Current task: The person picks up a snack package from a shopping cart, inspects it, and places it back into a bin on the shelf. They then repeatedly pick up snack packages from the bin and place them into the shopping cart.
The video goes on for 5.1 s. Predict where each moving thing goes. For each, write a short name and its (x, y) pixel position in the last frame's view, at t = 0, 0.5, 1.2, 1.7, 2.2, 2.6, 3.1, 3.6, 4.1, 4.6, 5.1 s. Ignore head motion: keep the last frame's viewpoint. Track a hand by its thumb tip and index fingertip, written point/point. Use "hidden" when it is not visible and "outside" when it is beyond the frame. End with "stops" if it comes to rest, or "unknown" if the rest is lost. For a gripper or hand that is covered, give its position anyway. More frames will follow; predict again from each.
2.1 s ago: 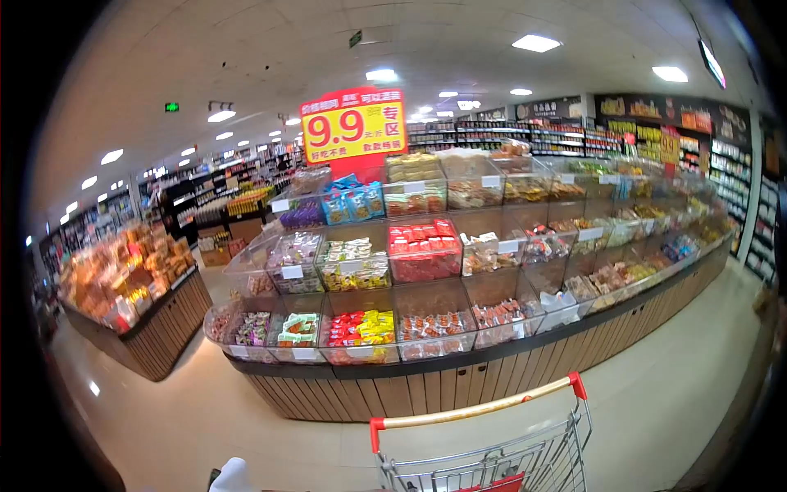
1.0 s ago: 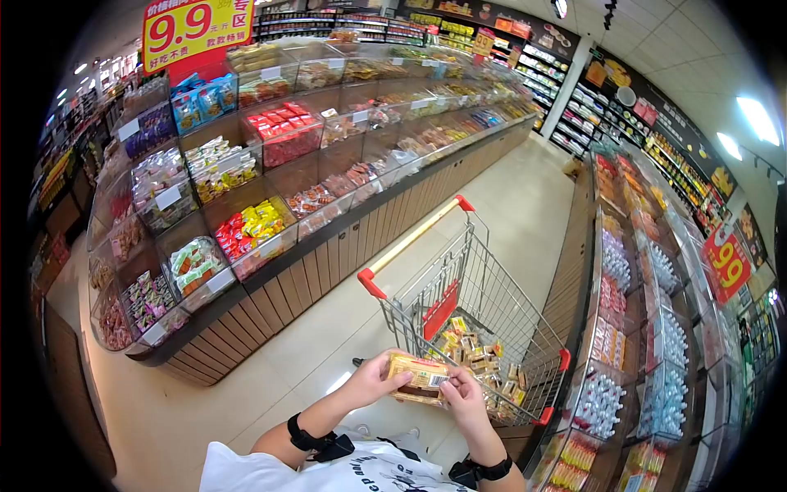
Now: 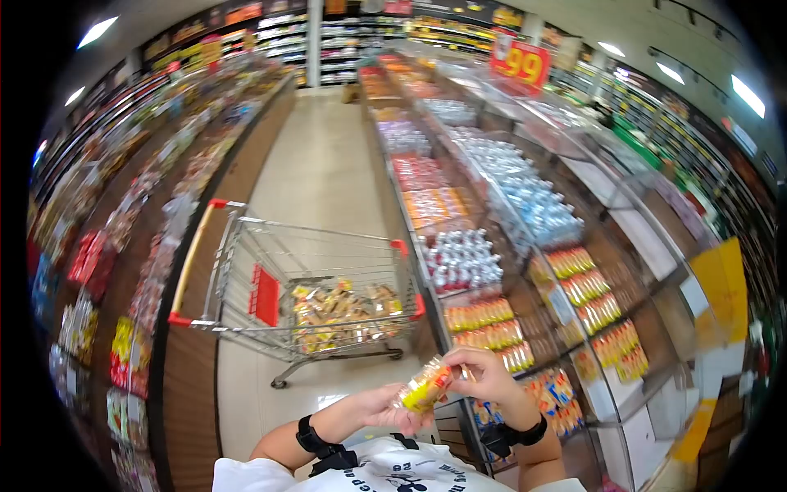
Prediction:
yellow snack cake package: (425, 385) (529, 391) (633, 365) (626, 366) (627, 369) (620, 377) (615, 379) (617, 373) (626, 370) stops
left hand: (411, 382)/(443, 392) (518, 385)/(521, 376) (356, 342)/(360, 337) (356, 377)/(365, 364) (330, 370)/(334, 364) (309, 359)/(312, 354) (330, 377)/(334, 372) (333, 387)/(338, 380) (328, 395)/(337, 388) (327, 394)/(328, 385) (342, 389)/(344, 389)
right hand: (444, 383)/(438, 364) (545, 402)/(547, 389) (634, 376)/(639, 371) (626, 376)/(629, 372) (627, 378)/(632, 373) (612, 390)/(616, 387) (619, 383)/(628, 375) (617, 382)/(623, 376) (626, 376)/(625, 364) (629, 372)/(632, 370) (625, 373)/(632, 362)

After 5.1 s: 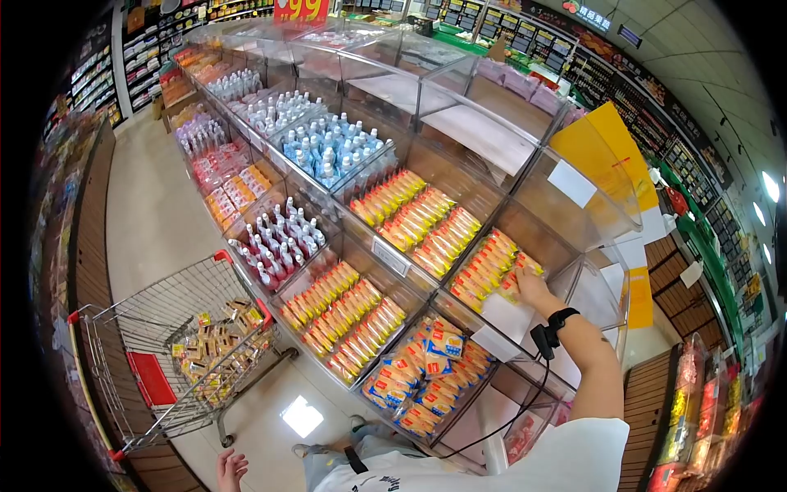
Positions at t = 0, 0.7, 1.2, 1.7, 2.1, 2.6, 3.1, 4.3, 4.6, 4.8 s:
yellow snack cake package: hidden hidden hidden hidden hidden hidden (186, 325) (136, 288) (105, 312) (84, 356)
left hand: (228, 455)/(232, 450) (227, 458)/(232, 449) (216, 457)/(220, 450) (192, 457)/(194, 451) (184, 445)/(192, 433) (166, 384)/(174, 387) (168, 319)/(178, 327) (134, 295)/(129, 292) (96, 317)/(101, 314) (78, 361)/(83, 363)
right hand: (517, 293)/(519, 278) (517, 296)/(518, 281) (521, 292)/(529, 280) (350, 320)/(352, 309) (160, 358)/(162, 354) (151, 348)/(151, 344) (188, 318)/(188, 317) (138, 287)/(148, 290) (111, 300)/(111, 300) (88, 343)/(88, 342)

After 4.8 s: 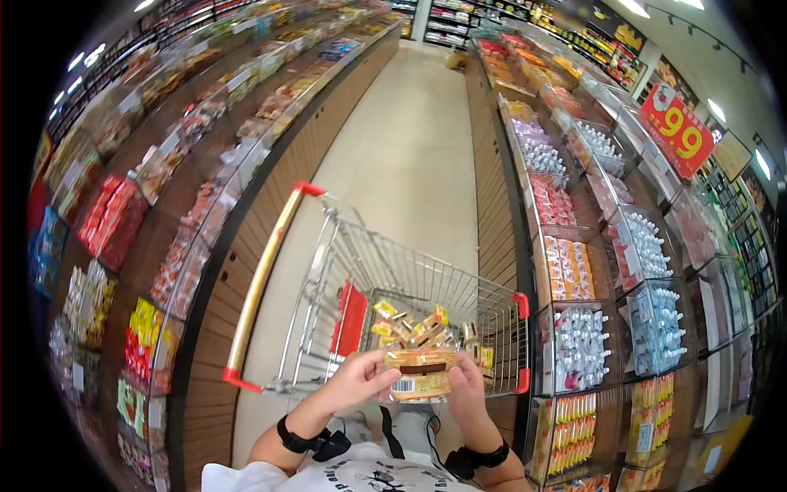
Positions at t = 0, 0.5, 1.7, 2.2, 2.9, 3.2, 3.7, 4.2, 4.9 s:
yellow snack cake package: (421, 374) outside (640, 484) (669, 474) (641, 489) (642, 489) (639, 490) hidden hidden
left hand: (399, 373)/(398, 373) outside/(423, 477) (641, 465)/(638, 470) (656, 466)/(650, 463) (588, 435)/(584, 432) (574, 436)/(571, 433) (543, 434)/(541, 430) (463, 416)/(464, 411) (359, 408)/(355, 397)
right hand: (447, 366)/(446, 364) (442, 491)/(439, 464) (657, 489)/(672, 469) (668, 483)/(674, 475) outside outside outside (647, 468)/(642, 466) (469, 342)/(466, 346)

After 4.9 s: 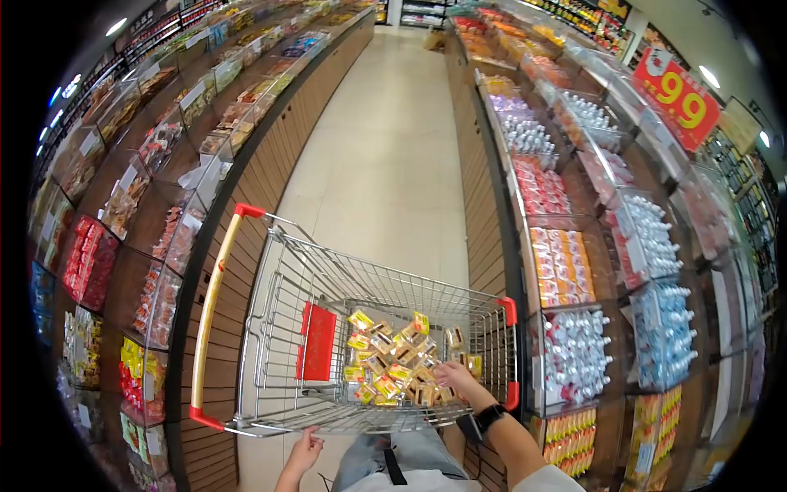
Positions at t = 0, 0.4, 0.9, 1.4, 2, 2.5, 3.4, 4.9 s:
yellow snack cake package: hidden hidden (425, 336) (365, 357) outside outside outside outside
left hand: (321, 442)/(317, 430) (342, 418)/(339, 417) (353, 394)/(349, 393) (329, 387)/(321, 366) outside/(240, 488) outside outside outside
right hand: (440, 366)/(439, 368) (427, 331)/(430, 334) (425, 334)/(426, 332) (384, 366)/(380, 365) outside outside outside outside

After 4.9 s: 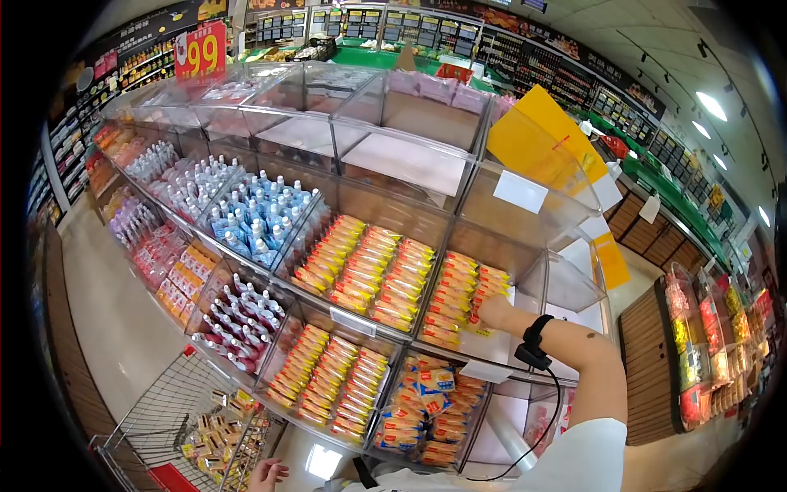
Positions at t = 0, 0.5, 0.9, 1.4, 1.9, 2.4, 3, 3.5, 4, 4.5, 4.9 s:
yellow snack cake package: hidden hidden hidden hidden hidden (199, 435) (169, 470) hidden hidden hidden outside
left hand: (273, 465)/(279, 462) (246, 486)/(253, 483) outside outside outside outside outside unknown
right hand: (486, 326)/(489, 319) (489, 331)/(497, 320) (430, 381)/(436, 375) (231, 466)/(230, 457) (197, 452)/(198, 447) (199, 429)/(194, 426) (166, 461)/(171, 462) unknown

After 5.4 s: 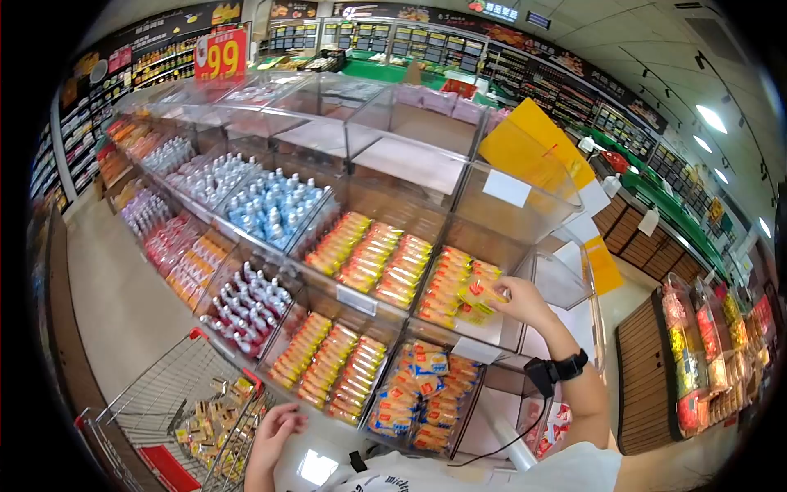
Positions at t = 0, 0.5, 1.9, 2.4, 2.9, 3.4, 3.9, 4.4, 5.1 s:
yellow snack cake package: (483, 296) (471, 311) hidden hidden hidden hidden hidden hidden hidden
yellow snack cake package: hidden hidden (230, 395) (230, 395) (233, 392) (186, 396) hidden hidden outside
left hand: (293, 421)/(294, 406) (285, 431)/(288, 422) outside outside (165, 461)/(169, 463) (152, 443)/(151, 441) unknown
right hand: (493, 303)/(497, 289) (473, 322)/(478, 312) (279, 404)/(264, 387) (212, 403)/(212, 397) (234, 392)/(238, 382) (186, 394)/(189, 391) (127, 473)/(123, 466) unknown

